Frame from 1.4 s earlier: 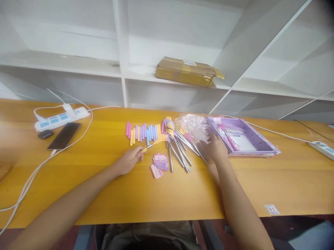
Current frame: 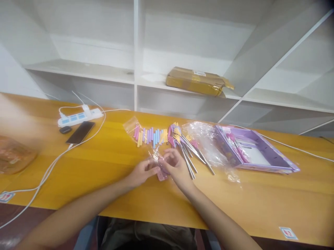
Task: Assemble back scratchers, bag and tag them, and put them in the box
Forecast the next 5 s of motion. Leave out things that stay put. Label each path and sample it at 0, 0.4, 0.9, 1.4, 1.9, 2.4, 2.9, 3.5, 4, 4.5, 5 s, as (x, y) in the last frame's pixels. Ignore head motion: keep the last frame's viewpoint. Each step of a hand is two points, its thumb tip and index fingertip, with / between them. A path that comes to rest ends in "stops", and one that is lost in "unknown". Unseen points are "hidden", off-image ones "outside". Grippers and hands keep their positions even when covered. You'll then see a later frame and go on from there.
yellow back scratcher: (157, 158) (162, 157) (179, 153) (162, 163) (162, 163) (161, 162) (158, 161) (149, 156) (142, 149) stops
clear plastic bag: (144, 142) (148, 150) (129, 139) (124, 138) (125, 138) (128, 136) (135, 143) (129, 142) (130, 141) (135, 146) (141, 149)
left hand: (159, 166)/(162, 168) (163, 182)/(161, 185) (142, 146)/(142, 151) (135, 140)/(134, 145) (138, 143)/(138, 147) (145, 148)/(143, 149) (151, 157)/(150, 157) (149, 154)/(149, 156) (142, 145)/(142, 148) (152, 156)/(151, 160) (156, 166)/(157, 166)
right hand: (161, 159)/(165, 153) (160, 160)/(157, 162) (181, 151)/(173, 156) (164, 164)/(160, 169) (163, 165)/(159, 166) (163, 164)/(159, 164) (161, 165)/(161, 165) (159, 169)/(159, 170) (164, 166)/(164, 171) (159, 170)/(163, 169) (159, 172)/(159, 169)

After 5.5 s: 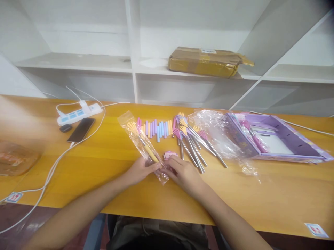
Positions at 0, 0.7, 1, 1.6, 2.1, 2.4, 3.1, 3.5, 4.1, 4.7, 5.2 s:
yellow back scratcher: (144, 143) (144, 145) (149, 147) (150, 146) (149, 145) (150, 149) (154, 151) (153, 159) (154, 220) (154, 224) (153, 220)
clear plastic bag: (142, 144) (144, 146) (148, 147) (149, 146) (146, 142) (148, 146) (150, 147) (149, 148) (155, 214) (155, 214) (154, 210)
left hand: (162, 164)/(162, 163) (158, 158)/(157, 157) (161, 162)/(157, 162) (162, 166)/(163, 168) (165, 174)/(163, 169) (166, 178)/(165, 174) (166, 176)/(166, 188) (155, 174)/(160, 176) (153, 177)/(153, 179) (152, 178)/(149, 188) (151, 179)/(145, 191)
right hand: (162, 169)/(164, 169) (160, 177)/(161, 162) (163, 173)/(160, 175) (165, 169)/(164, 167) (163, 166)/(165, 159) (161, 169)/(168, 174) (166, 169)/(164, 183) (169, 193)/(173, 201) outside (175, 156)/(176, 152) (172, 154)/(177, 155)

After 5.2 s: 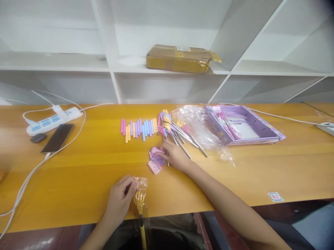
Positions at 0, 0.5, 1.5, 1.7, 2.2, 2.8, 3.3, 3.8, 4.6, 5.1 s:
pink paper tag: (158, 153) (145, 205) (146, 192) (147, 190) (149, 171) (148, 167) (151, 168) (142, 174) (140, 184) (144, 185)
left hand: (137, 181)/(133, 193) (138, 182)/(134, 194) (137, 195)/(142, 193) (149, 204)/(145, 188) (144, 201)/(142, 181) (144, 202)/(141, 176) (123, 195)/(133, 174) (121, 193)/(134, 172) (126, 197)/(135, 170) (132, 201)/(140, 174)
right hand: (157, 152)/(162, 153) (156, 204)/(153, 205) (154, 193)/(152, 197) (155, 192)/(153, 198) (154, 172)/(157, 171) (153, 170)/(153, 166) (159, 169)/(156, 170) (152, 173)/(146, 170) (147, 186)/(140, 176) (151, 178)/(147, 170)

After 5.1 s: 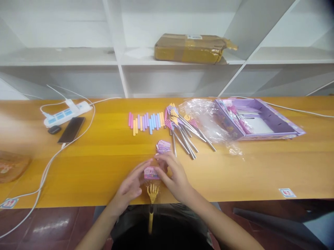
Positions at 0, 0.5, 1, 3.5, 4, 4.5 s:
yellow back scratcher: (152, 208) (152, 208) (150, 206) (243, 116) stops
clear plastic bag: (152, 199) (152, 201) (150, 197) (241, 114) stops
pink paper tag: (152, 173) (151, 176) (149, 178) (227, 102) stops
left hand: (141, 187)/(149, 163) (151, 180)/(154, 174) (151, 180)/(155, 181) (157, 191)/(160, 198) (157, 192)/(160, 199) (152, 185)/(155, 192)
right hand: (158, 167)/(155, 159) (156, 181)/(150, 176) (154, 181)/(157, 175) (241, 106)/(246, 108) (256, 102)/(251, 101) (220, 117)/(215, 116)

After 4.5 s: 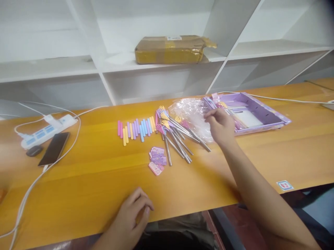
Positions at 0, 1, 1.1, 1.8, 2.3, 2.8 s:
pink handle sleeve: (119, 128) (115, 128) (113, 130) (110, 130) (148, 194) (149, 192)
pink-claw telescopic back scratcher: hidden (174, 137) (173, 138) (213, 127) (196, 177) (195, 182)
left hand: (146, 205)/(151, 211) (116, 132)/(112, 128) (115, 134)/(112, 128) (111, 138)/(116, 139) (146, 196)/(153, 194) (145, 197)/(151, 190)
right hand: (209, 119)/(204, 117) (171, 143)/(175, 146) (171, 143)/(176, 147) (210, 133)/(206, 138) (193, 172)/(185, 178) (193, 176)/(183, 182)

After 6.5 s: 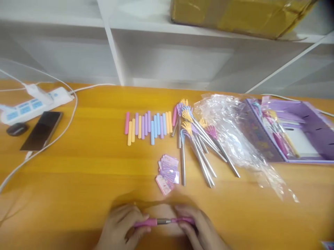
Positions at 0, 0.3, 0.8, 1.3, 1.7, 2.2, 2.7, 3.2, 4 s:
pink handle sleeve: (145, 223) (146, 230) (155, 199) (125, 200) (77, 190) (78, 198) (73, 205) (158, 227) (147, 206)
pink-claw telescopic back scratcher: (170, 221) (171, 225) (196, 214) (187, 206) (192, 192) (199, 201) (201, 213) (183, 222) (170, 206)
left hand: (149, 226)/(148, 222) (147, 238)/(151, 223) (154, 208)/(161, 199) (123, 207)/(128, 196) (89, 196)/(86, 190) (77, 201)/(77, 196) (55, 212)/(68, 205) (136, 231)/(151, 221) (140, 209)/(144, 205)

